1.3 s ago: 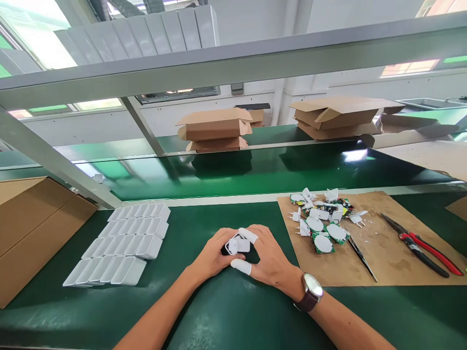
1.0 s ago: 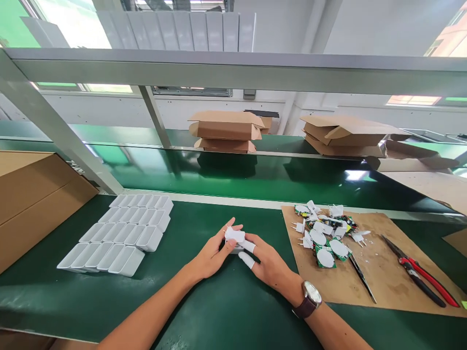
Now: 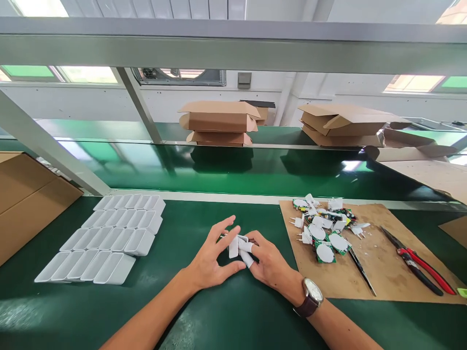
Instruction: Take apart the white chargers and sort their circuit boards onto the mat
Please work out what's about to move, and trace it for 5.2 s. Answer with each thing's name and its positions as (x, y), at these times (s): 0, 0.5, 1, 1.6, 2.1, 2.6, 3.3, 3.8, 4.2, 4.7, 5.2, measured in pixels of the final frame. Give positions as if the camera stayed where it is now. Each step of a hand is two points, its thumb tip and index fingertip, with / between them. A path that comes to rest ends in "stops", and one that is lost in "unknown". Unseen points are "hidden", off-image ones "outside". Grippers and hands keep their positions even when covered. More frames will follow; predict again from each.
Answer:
white charger casing: (236, 247) (234, 242) (242, 244) (243, 247) (240, 246) (253, 232) (266, 218) stops
white charger casing: (139, 243) (139, 243) (139, 243) (139, 243) (139, 243) (139, 243) (179, 239) (205, 236) (233, 233) (222, 232) (222, 234)
circuit board with white plug: hidden hidden hidden hidden hidden hidden hidden hidden (323, 251) (249, 261) (243, 258)
left hand: (238, 260)/(235, 228) (230, 243)/(233, 229) (240, 256)/(231, 226) stops
right hand: (248, 253)/(237, 249) (242, 251)/(235, 244) (247, 238)/(237, 233) (245, 242)/(235, 237) (244, 241)/(237, 233) (248, 262)/(240, 253) (241, 275)/(223, 272) (252, 260)/(240, 248) (324, 261)/(314, 245) (251, 245)/(248, 239) (247, 269)/(238, 242)

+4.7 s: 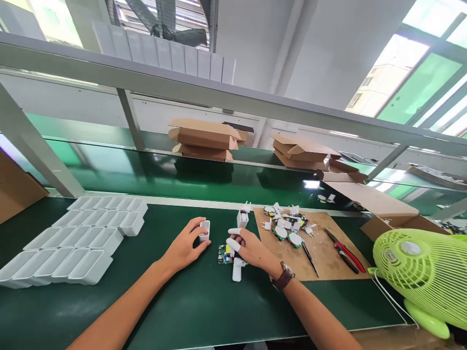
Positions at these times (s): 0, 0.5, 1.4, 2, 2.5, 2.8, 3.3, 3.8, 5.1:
white charger casing: (204, 230) (205, 232) (205, 232) (212, 237) (214, 238) (215, 237) (215, 237) (216, 238) (222, 239)
circuit board with white plug: (227, 255) (222, 252) (226, 242) (226, 237) (226, 237) (226, 237) (226, 237) (226, 238) (220, 232)
left hand: (206, 238)/(207, 235) (205, 240)/(207, 218) (206, 241)/(202, 217) (211, 243)/(214, 221) (211, 244)/(217, 223) (212, 244)/(217, 223) (212, 244)/(218, 224) (214, 245)/(219, 224) (218, 249)/(208, 218)
right hand: (229, 241)/(227, 237) (225, 261)/(219, 239) (237, 249)/(229, 236) (235, 247)/(230, 229) (237, 250)/(228, 231) (238, 250)/(228, 233) (239, 251)/(227, 238) (236, 250)/(227, 233) (229, 248)/(219, 242)

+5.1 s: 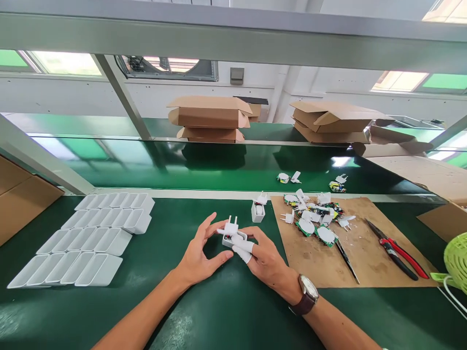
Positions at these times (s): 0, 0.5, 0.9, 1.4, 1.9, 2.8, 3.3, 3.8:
white charger casing: (233, 239) (228, 243) (232, 240) (231, 246) (233, 247) (223, 233) stops
circuit board with white plug: (231, 230) (219, 241) hidden hidden hidden hidden hidden hidden
circuit board with white plug: (285, 178) (285, 178) (285, 178) (285, 178) (285, 178) (235, 177) (281, 184) hidden
circuit board with white plug: (338, 184) (338, 184) (338, 184) (338, 184) (338, 184) (338, 184) (251, 168) (263, 182)
left hand: (229, 250)/(215, 214) (228, 249)/(218, 217) (234, 257)/(222, 219) (230, 254)/(222, 226) (230, 254)/(226, 228) (221, 241)/(221, 217) stops
right hand: (242, 248)/(230, 243) (239, 250)/(228, 240) (240, 235)/(231, 233) (235, 241)/(226, 238) (234, 242)/(226, 239) (238, 180)/(239, 177) (260, 175)/(261, 170) (267, 183)/(268, 177)

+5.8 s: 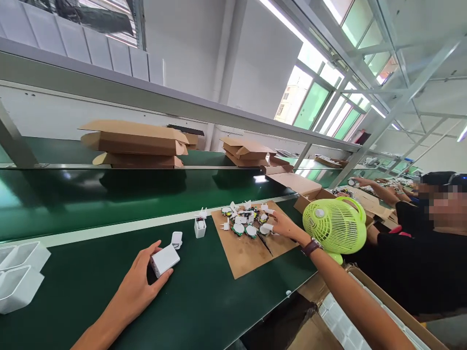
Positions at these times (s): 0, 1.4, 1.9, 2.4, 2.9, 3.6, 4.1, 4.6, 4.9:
white charger casing: (165, 260) (163, 266) (165, 264) (169, 262) (172, 258) (172, 258) (171, 260) (172, 264) (175, 263)
metal tweezers: (265, 244) (265, 244) (239, 257) (203, 247) (203, 257) (203, 261) (198, 283) (236, 243) (256, 246)
left hand: (167, 265)/(159, 243) (164, 272)/(169, 247) (166, 272)/(170, 248) (171, 272)/(172, 250) stops

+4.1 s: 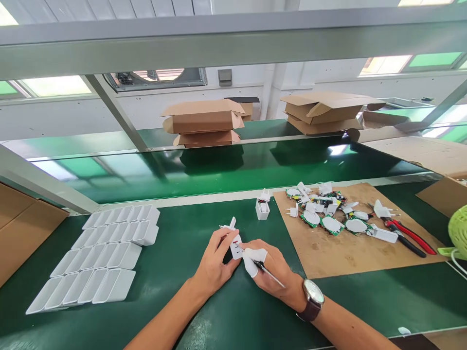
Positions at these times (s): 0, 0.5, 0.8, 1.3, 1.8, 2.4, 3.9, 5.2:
white charger casing: (236, 246) (237, 245) (236, 245) (235, 245) (235, 245) (225, 238) (248, 208) (248, 208)
white charger casing: (147, 233) (147, 233) (147, 233) (147, 233) (147, 233) (147, 233) (144, 236) (219, 235)
metal tweezers: (264, 269) (313, 241) (344, 248) (326, 252) stops
left hand: (238, 248)/(240, 231) (236, 248)/(239, 231) (236, 248)/(238, 231) (236, 249)/(239, 231) (235, 249)/(238, 231) (230, 243)/(223, 223) (146, 234)/(144, 237) (226, 243)/(220, 247)
right hand: (249, 258)/(242, 258) (297, 238)/(295, 231) (339, 249)/(332, 240) (336, 257)/(328, 257) (300, 246)/(290, 242) (233, 246)/(225, 233) (254, 239)/(242, 228) (313, 214)/(314, 206)

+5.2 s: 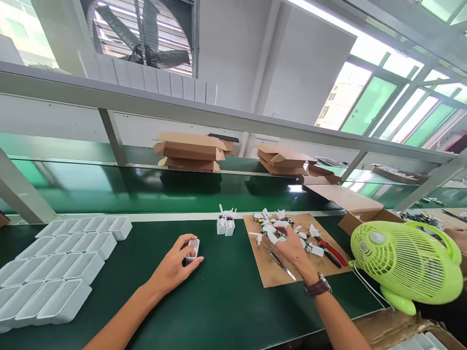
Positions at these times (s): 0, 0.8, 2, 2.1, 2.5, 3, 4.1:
circuit board with white plug: (279, 231) (220, 259) (213, 246) (212, 249) (208, 251) stops
left hand: (198, 255)/(191, 260) (199, 261)/(193, 260) (197, 261)/(198, 238) (199, 260)/(201, 239) (198, 256)/(203, 237) stops
right hand: (270, 231)/(271, 226) (219, 269)/(215, 243) (221, 255)/(218, 241) (219, 260)/(217, 244) (216, 264)/(213, 246) (216, 264)/(212, 245) (216, 261)/(212, 241)

